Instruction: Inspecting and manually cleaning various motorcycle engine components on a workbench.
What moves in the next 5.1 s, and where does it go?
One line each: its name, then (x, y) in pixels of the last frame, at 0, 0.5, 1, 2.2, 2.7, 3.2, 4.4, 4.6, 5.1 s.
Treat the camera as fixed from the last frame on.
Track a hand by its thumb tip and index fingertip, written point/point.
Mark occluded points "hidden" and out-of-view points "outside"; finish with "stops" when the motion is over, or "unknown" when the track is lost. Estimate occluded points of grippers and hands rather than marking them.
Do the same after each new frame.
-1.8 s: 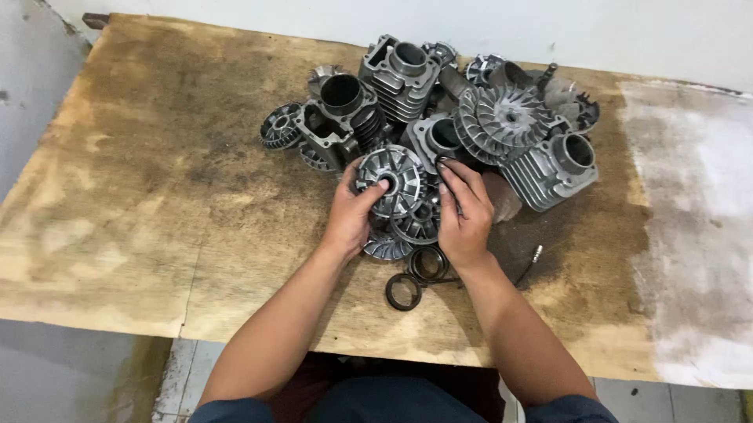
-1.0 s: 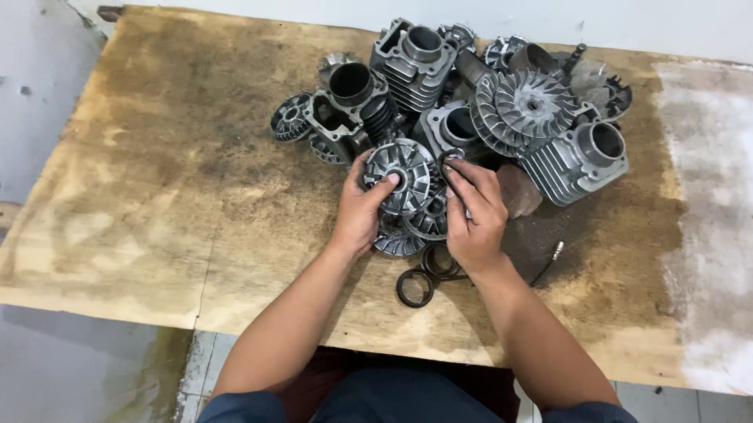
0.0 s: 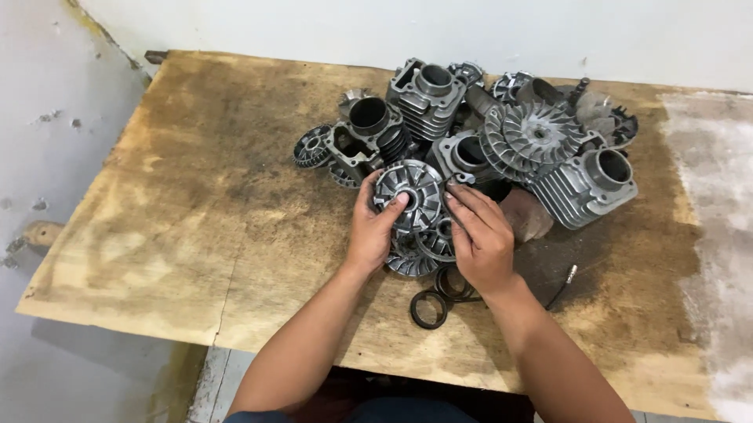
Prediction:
left hand: (409, 197)/(385, 170) (414, 198)/(390, 170) (406, 195)/(386, 170) (405, 191)/(399, 165) stops
right hand: (451, 210)/(443, 191) (456, 211)/(449, 196) (451, 213)/(442, 200) (462, 204)/(445, 191) (454, 208)/(444, 195) (447, 214)/(439, 201) (446, 224)/(431, 216) (451, 218)/(437, 205) (447, 223)/(435, 211)

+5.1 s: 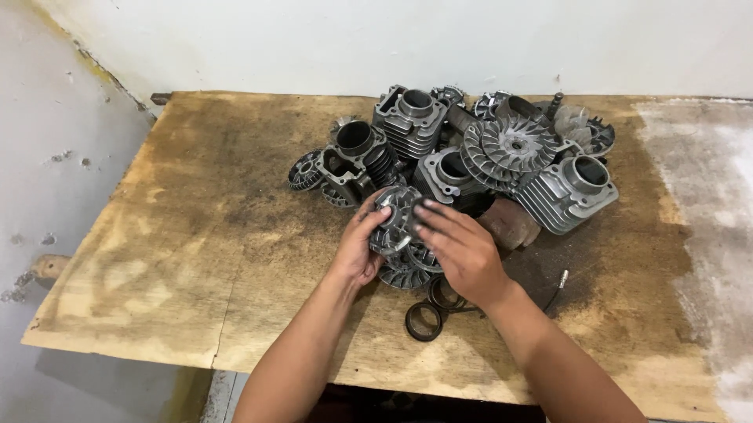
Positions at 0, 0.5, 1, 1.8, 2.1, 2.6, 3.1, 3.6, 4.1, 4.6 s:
dark folded sandpaper piece: (418, 215) (440, 219) (420, 222) (428, 211) (421, 218) (427, 209) stops
right hand: (426, 237)/(414, 227) (432, 230)/(434, 209) (429, 236)/(419, 224) (439, 228)/(425, 217) (429, 236)/(418, 224) (434, 229)/(422, 210) (436, 231)/(426, 215) (435, 228)/(420, 213) (430, 232)/(419, 218) (431, 226)/(419, 212)

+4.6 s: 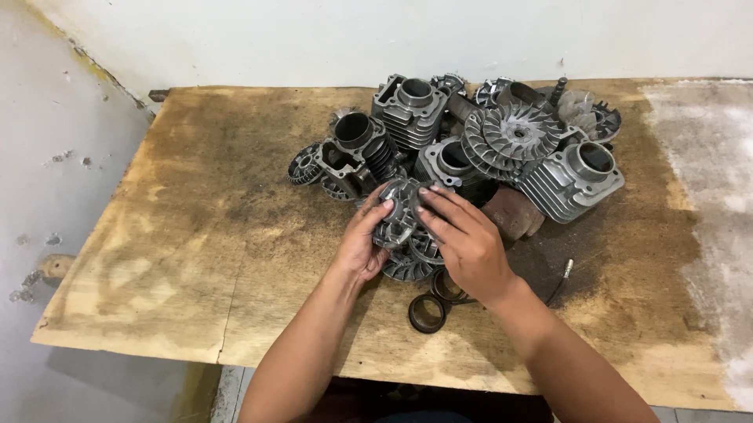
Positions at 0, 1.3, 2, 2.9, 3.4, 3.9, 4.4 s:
dark folded sandpaper piece: (420, 202) (423, 203) (418, 215) (428, 206) (428, 202) (437, 203) (437, 204)
right hand: (429, 219)/(416, 205) (433, 227)/(422, 210) (425, 240)/(416, 229) (433, 228)/(424, 212) (435, 225)/(424, 209) (430, 220)/(431, 194) (436, 217)/(432, 203)

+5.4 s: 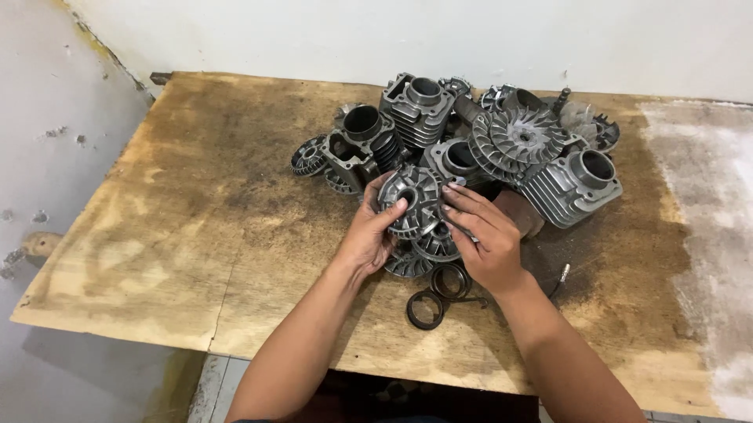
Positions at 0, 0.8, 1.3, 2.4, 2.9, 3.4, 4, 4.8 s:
ribbed metal variator pulley: (409, 202) (418, 199) (414, 199) (410, 176) (407, 180) stops
dark folded sandpaper piece: (445, 203) (456, 193) (453, 194) (444, 155) (442, 173) (448, 174) (448, 177) (442, 187)
left hand: (407, 200)/(392, 174) (416, 197)/(404, 163) (410, 195)/(400, 164) (406, 174)/(393, 147) (404, 176)/(391, 150) (407, 176)/(395, 152) (409, 179)/(401, 154) (403, 179)/(394, 156)
right hand: (444, 217)/(441, 208) (454, 210)/(449, 194) (450, 213)/(449, 199) (451, 173)/(442, 154) (444, 197)/(439, 180) (448, 195)/(442, 175) (451, 199)/(446, 179) (444, 207)/(438, 189)

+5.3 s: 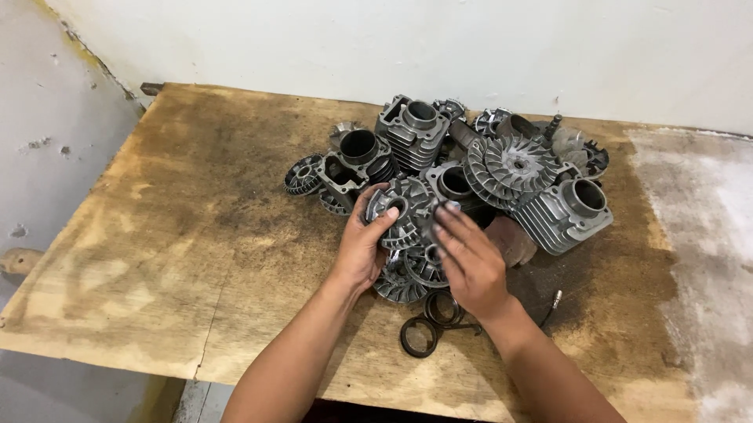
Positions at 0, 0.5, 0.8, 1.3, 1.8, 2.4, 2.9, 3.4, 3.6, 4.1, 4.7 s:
dark folded sandpaper piece: (434, 221) (431, 229) (440, 226) (434, 221) (432, 224) (432, 220) (434, 219) (426, 225) (422, 230) (425, 227) (413, 237)
right hand: (438, 245)/(433, 226) (435, 250)/(427, 237) (437, 240)/(441, 223) (436, 237)/(431, 223) (433, 240)/(426, 230) (436, 236)/(424, 221) (436, 236)/(426, 222) (429, 243)/(419, 226) (428, 246)/(416, 233) (431, 243)/(420, 229) (420, 250)/(405, 240)

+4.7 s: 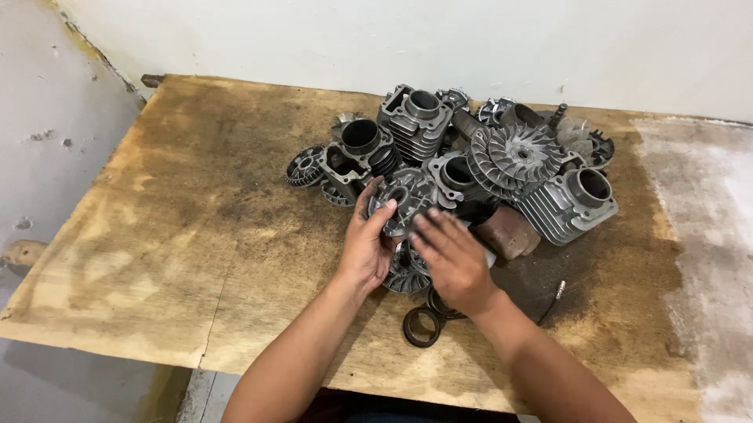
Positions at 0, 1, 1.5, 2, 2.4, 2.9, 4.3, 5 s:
dark folded sandpaper piece: (416, 230) (427, 219) (429, 215) (427, 219) (432, 201) (431, 210) hidden hidden
left hand: (390, 201)/(374, 181) (390, 208)/(385, 195) (394, 212)/(389, 202) (392, 211)/(389, 201) (389, 210)/(386, 200) (390, 211)/(388, 203) (382, 204)/(381, 191) (376, 206)/(375, 189)
right hand: (423, 243)/(408, 234) (434, 236)/(419, 223) (435, 233)/(421, 217) (433, 237)/(420, 224) (437, 223)/(423, 206) (437, 227)/(423, 212) (410, 244)/(395, 235) (410, 247)/(390, 236)

